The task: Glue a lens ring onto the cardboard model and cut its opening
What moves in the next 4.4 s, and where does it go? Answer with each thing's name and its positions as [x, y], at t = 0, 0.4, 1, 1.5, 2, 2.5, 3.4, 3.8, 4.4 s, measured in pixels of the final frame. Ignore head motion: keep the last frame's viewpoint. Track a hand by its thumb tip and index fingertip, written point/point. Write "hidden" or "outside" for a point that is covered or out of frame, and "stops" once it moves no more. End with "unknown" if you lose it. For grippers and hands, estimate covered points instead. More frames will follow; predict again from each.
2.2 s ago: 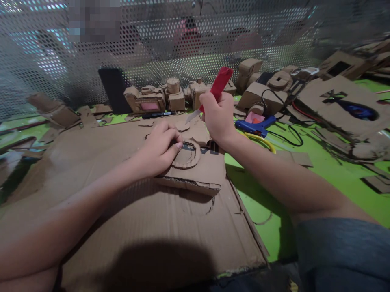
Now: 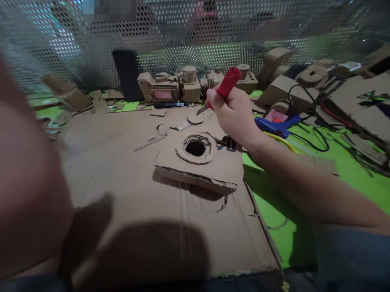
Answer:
red utility knife: [222, 89] [226, 86] [227, 102] [221, 98] [220, 104] [233, 122] [219, 136] [217, 126] [218, 127]
cardboard camera model with lens ring: [200, 161] [200, 161] [189, 148] [187, 141] [188, 132] stops
right hand: [204, 88]/[214, 107] [206, 87]/[211, 106] [210, 97]/[205, 105] [205, 89]/[196, 101] [207, 99]/[194, 93] [213, 119]/[198, 117] [206, 130]/[196, 130] [205, 124]/[200, 132] [205, 125]/[199, 131]

